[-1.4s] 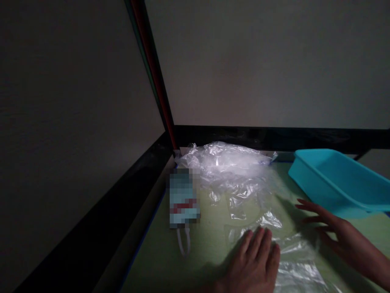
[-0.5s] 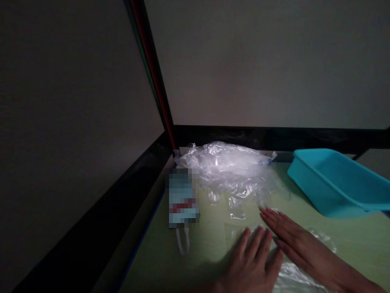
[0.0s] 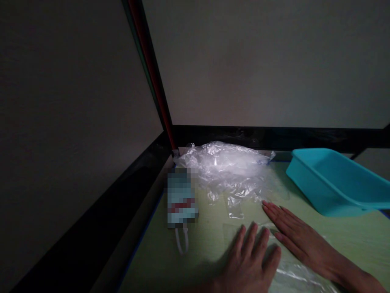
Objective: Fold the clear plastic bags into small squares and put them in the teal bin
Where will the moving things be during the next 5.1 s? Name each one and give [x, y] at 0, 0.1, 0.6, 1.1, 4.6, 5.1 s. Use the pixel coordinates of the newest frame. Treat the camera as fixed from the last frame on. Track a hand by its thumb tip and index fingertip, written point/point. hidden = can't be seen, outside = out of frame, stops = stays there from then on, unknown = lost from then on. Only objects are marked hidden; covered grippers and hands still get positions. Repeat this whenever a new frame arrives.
left hand: [277, 282]/[279, 249] [276, 282]/[278, 247] outside/[278, 243] outside/[267, 228] outside/[269, 230] outside/[270, 231]

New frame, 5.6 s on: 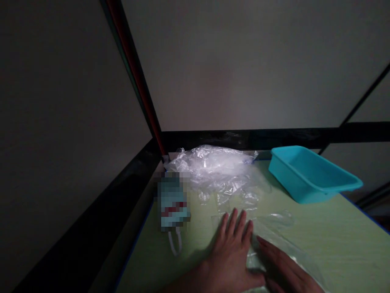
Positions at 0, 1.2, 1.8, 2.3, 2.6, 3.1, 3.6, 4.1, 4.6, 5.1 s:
clear plastic bag: [265, 248] [267, 259] [277, 264] [271, 259] [271, 264] [270, 259] [268, 258] [266, 255] stops
left hand: [275, 286]/[255, 223] [285, 286]/[259, 219] outside/[282, 234] [272, 273]/[253, 222] [279, 284]/[255, 227] [279, 285]/[255, 225] [260, 253]/[247, 219] [263, 261]/[243, 215] [261, 257]/[238, 216] [268, 262]/[247, 216]
right hand: [269, 277]/[255, 244] [293, 274]/[284, 232] [293, 275]/[285, 234] [296, 264]/[286, 224] [263, 236]/[252, 207] [255, 227]/[248, 200] stops

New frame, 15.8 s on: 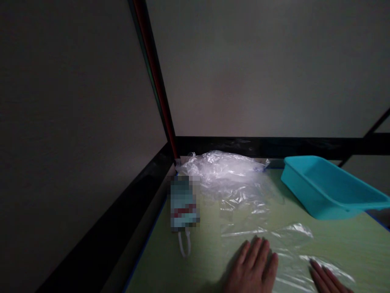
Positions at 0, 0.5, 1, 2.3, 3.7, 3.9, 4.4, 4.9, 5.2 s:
clear plastic bag: [282, 260] [280, 261] [277, 263] [283, 270] [277, 270] [275, 270] [277, 275] [279, 280] [284, 279]
left hand: [275, 278]/[276, 255] [253, 272]/[254, 245] [259, 286]/[255, 246] [310, 290]/[277, 226] [258, 272]/[248, 227] [251, 273]/[246, 227] [238, 269]/[234, 224] outside/[308, 242] outside/[279, 242]

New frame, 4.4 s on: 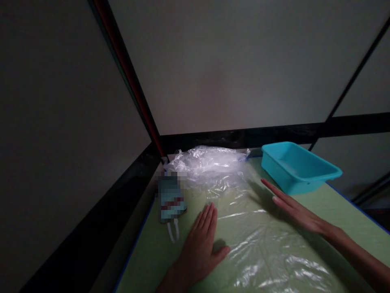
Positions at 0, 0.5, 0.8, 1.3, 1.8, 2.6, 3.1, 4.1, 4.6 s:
clear plastic bag: [255, 246] [257, 250] [260, 248] [255, 248] [258, 252] [257, 251] [256, 251] [250, 235] [249, 236]
left hand: [223, 248]/[218, 210] [310, 268]/[279, 215] [273, 268]/[257, 219] unknown
right hand: [272, 202]/[265, 182] [280, 244]/[275, 215] [281, 244]/[276, 215] [275, 270]/[273, 228] outside/[289, 248] outside/[291, 252] outside/[297, 249] [248, 195]/[251, 198] [250, 193]/[253, 198]

